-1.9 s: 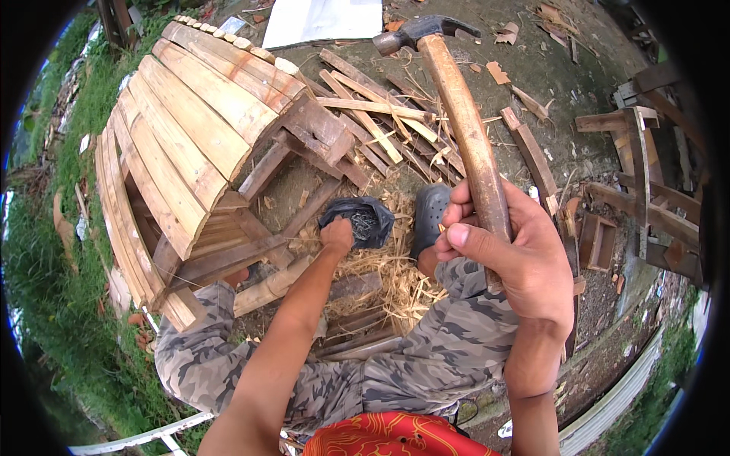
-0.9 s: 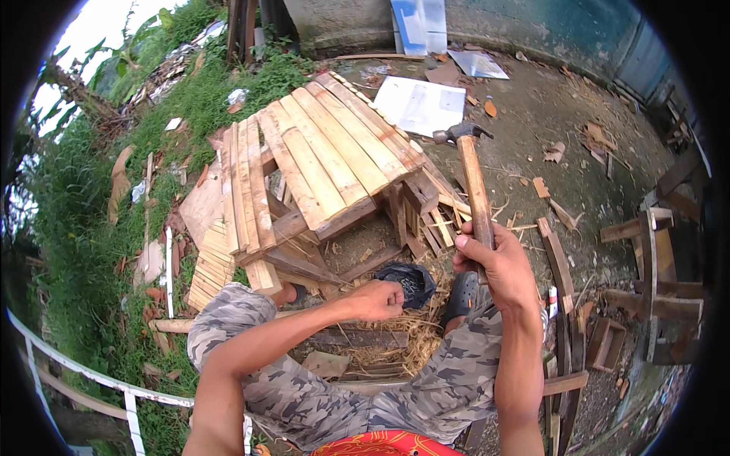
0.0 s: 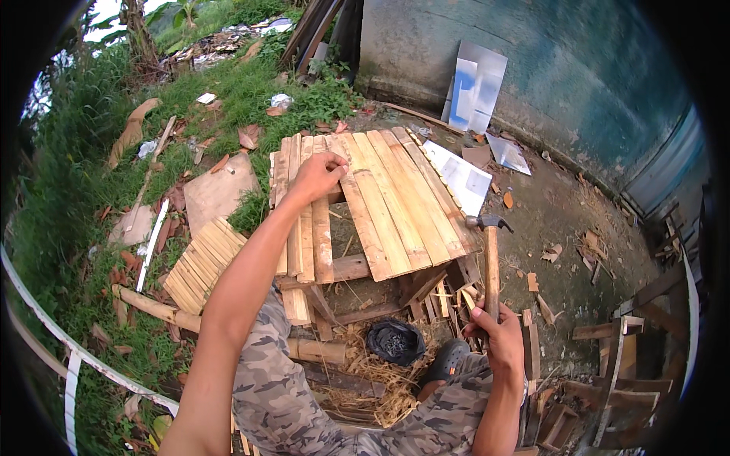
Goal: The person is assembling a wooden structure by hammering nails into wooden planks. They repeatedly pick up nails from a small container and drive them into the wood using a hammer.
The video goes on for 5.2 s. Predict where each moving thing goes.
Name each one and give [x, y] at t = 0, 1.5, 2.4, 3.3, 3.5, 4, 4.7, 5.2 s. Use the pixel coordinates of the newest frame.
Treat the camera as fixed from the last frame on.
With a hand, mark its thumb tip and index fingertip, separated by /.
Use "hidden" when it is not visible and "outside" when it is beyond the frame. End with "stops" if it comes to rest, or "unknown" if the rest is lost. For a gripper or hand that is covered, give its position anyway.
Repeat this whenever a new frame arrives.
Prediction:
claw hammer with wooden handle: [492, 269] [415, 195] [382, 179] [382, 170] [376, 177] [380, 180] stops
right hand: [475, 310]/[477, 308] [412, 244]/[418, 252] [387, 217]/[402, 217] [385, 212]/[400, 216] [383, 215]/[398, 220] [387, 213]/[401, 214] [386, 220]/[404, 224] [386, 216]/[403, 221]

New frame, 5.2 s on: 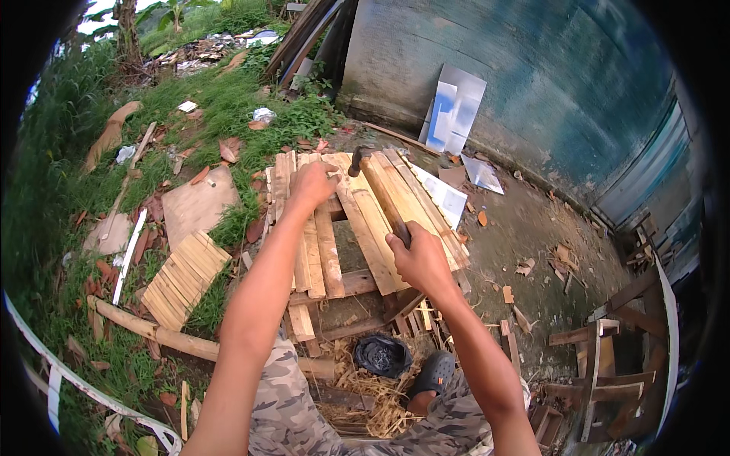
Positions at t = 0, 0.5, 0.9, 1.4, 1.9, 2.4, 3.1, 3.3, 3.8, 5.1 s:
claw hammer with wooden handle: [384, 198] [396, 159] [387, 167] [396, 172] [381, 210] [388, 171] [378, 197] [375, 207] [394, 213] [449, 271]
left hand: [340, 177]/[334, 171] [328, 187]/[335, 178] [328, 187]/[333, 180] [325, 190]/[335, 177] [325, 191]/[334, 180] [324, 193]/[334, 178] [323, 192]/[333, 177] [322, 191]/[332, 177] [329, 185]/[332, 176] [320, 189]/[324, 174]
right hand: [388, 236]/[401, 240] [400, 204]/[410, 208] [396, 210]/[406, 216] [394, 219]/[403, 228] [389, 232]/[403, 243] [394, 213]/[404, 225] [385, 230]/[397, 245] [385, 236]/[396, 248] [402, 241]/[416, 258] [456, 323]/[458, 330]

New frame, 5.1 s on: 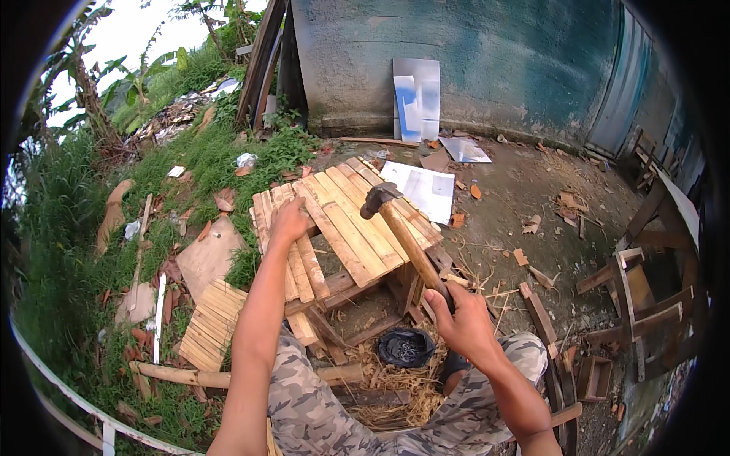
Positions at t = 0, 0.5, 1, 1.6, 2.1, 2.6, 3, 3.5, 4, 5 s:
claw hammer with wooden handle: [412, 250] [391, 226] [339, 219] [458, 208] [471, 210] [468, 213] [463, 214] [460, 218] [463, 220] [425, 252]
reddish wooden slat with white spots: [307, 251] [307, 251] [307, 251] [307, 251] [307, 251] [307, 251] [307, 251] [307, 251] [307, 251] [316, 269]
left hand: [300, 213]/[302, 199] [302, 211]/[304, 201] [298, 210]/[300, 199] [341, 259]/[329, 236] [335, 275]/[327, 268] [331, 267]/[323, 269] [341, 276]/[335, 277] [349, 289]/[337, 290] [338, 293]/[345, 298] [345, 332]/[353, 339]
right hand: [431, 296]/[441, 302] [410, 266]/[421, 272] [350, 240]/[369, 249] [461, 233]/[462, 255] [469, 232]/[472, 254] [466, 234]/[467, 256] [463, 236]/[468, 260] [461, 240]/[465, 263] [464, 242]/[474, 265] [424, 292]/[440, 300]

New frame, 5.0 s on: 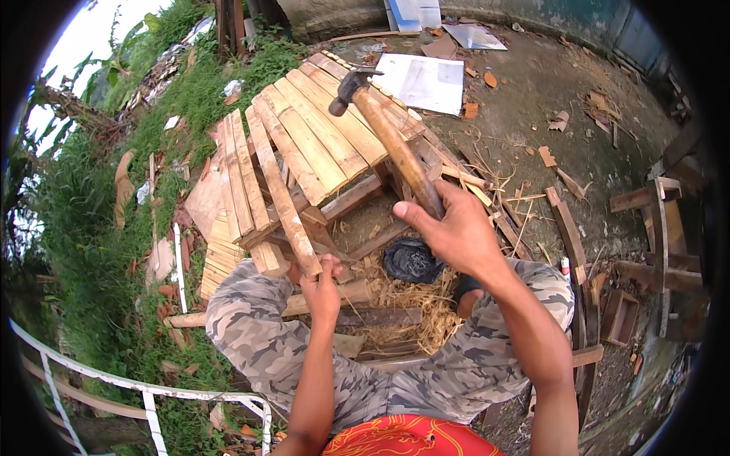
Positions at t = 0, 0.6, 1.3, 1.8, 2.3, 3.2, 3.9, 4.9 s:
claw hammer with wooden handle: [396, 150] [297, 188] [328, 149] [347, 134] [340, 140] [355, 134] [388, 130] [410, 110]
reddish wooden slat with white spots: [277, 188] [274, 192] [261, 169] [260, 161] [259, 159] [262, 145] [273, 157] [273, 157]
narrow pale wooden slat: [236, 177] [236, 177] [236, 177] [236, 177] [236, 177] [236, 177] [236, 177] [249, 169]
left hand: [325, 255]/[336, 261] [338, 272]/[343, 270] [303, 227]/[319, 225] [306, 209]/[318, 208] [306, 199]/[322, 208] [283, 144]/[269, 144] [256, 165]/[230, 163] [258, 159]/[244, 153]
right hand: [397, 206]/[425, 214] [312, 257]/[336, 237] [322, 210]/[345, 207] [339, 195]/[359, 194] [338, 202]/[358, 195] [353, 193]/[374, 192] [383, 187]/[404, 194] [402, 161]/[416, 168]

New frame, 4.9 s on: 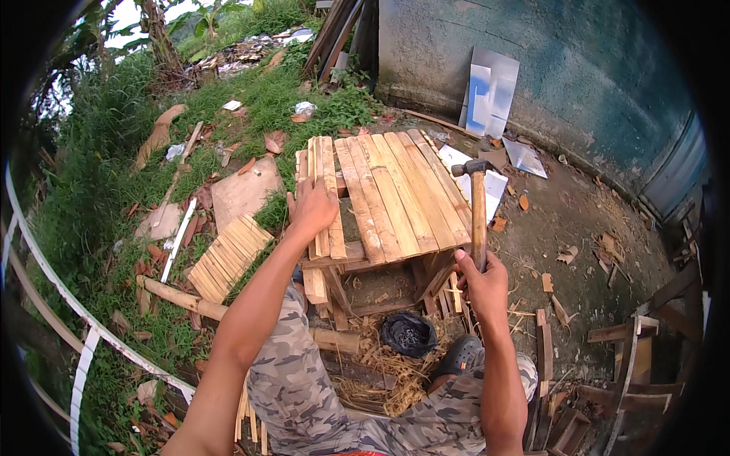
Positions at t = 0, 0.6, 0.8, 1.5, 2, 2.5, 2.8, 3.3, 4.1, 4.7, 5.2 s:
claw hammer with wooden handle: [479, 217] [483, 222] [481, 224] [472, 222] [495, 232] [503, 236] [499, 240] [493, 249] [480, 269] stops
narrow pale wooden slat: [332, 196] [332, 196] [333, 197] [342, 193] [362, 183] [337, 179] [341, 186] [332, 201] stops
narrow pale wooden slat: [319, 196] [314, 198] [315, 198] [330, 197] [332, 181] [318, 177] [322, 182] [322, 196] stops
left hand: [331, 192]/[317, 180] [300, 190]/[293, 187] [303, 190]/[296, 189] [315, 195]/[300, 188] [370, 233]/[362, 209] [330, 222]/[326, 200] [338, 224]/[329, 203] [387, 345]/[387, 339] [387, 340]/[385, 340] [384, 337]/[383, 336] [385, 343]/[383, 341]
right hand: [460, 252]/[463, 260] [466, 258]/[467, 268] [464, 258]/[466, 268] [457, 256]/[459, 268] [479, 258]/[478, 272] [490, 261]/[487, 277] [487, 267]/[483, 282] [482, 276]/[483, 291] [475, 295]/[481, 303] stops

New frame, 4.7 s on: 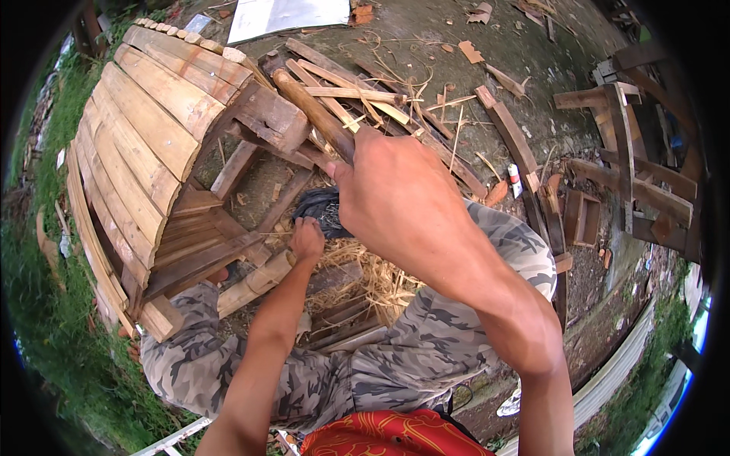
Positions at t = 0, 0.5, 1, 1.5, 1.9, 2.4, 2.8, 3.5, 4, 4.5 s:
claw hammer with wooden handle: [316, 116] [315, 114] [312, 113] [312, 113] [310, 109] [309, 109] [309, 107] [311, 108] [315, 30] [168, 90]
left hand: [315, 224]/[314, 222] [322, 228]/[319, 226] [322, 225]/[319, 227] [324, 226]/[319, 228] [322, 226]/[316, 232] [322, 227]/[314, 222] [326, 222]/[320, 222] [323, 212]/[319, 215] [339, 252]/[336, 246] [80, 198]/[79, 199]
right hand: [347, 180]/[370, 175] [342, 171]/[369, 172] [340, 173]/[368, 174] [352, 193]/[362, 173] [351, 184]/[357, 175] [332, 196]/[360, 169] [329, 189]/[361, 170] [346, 174]/[365, 168] [347, 80]/[386, 94] [203, 206]/[232, 171]

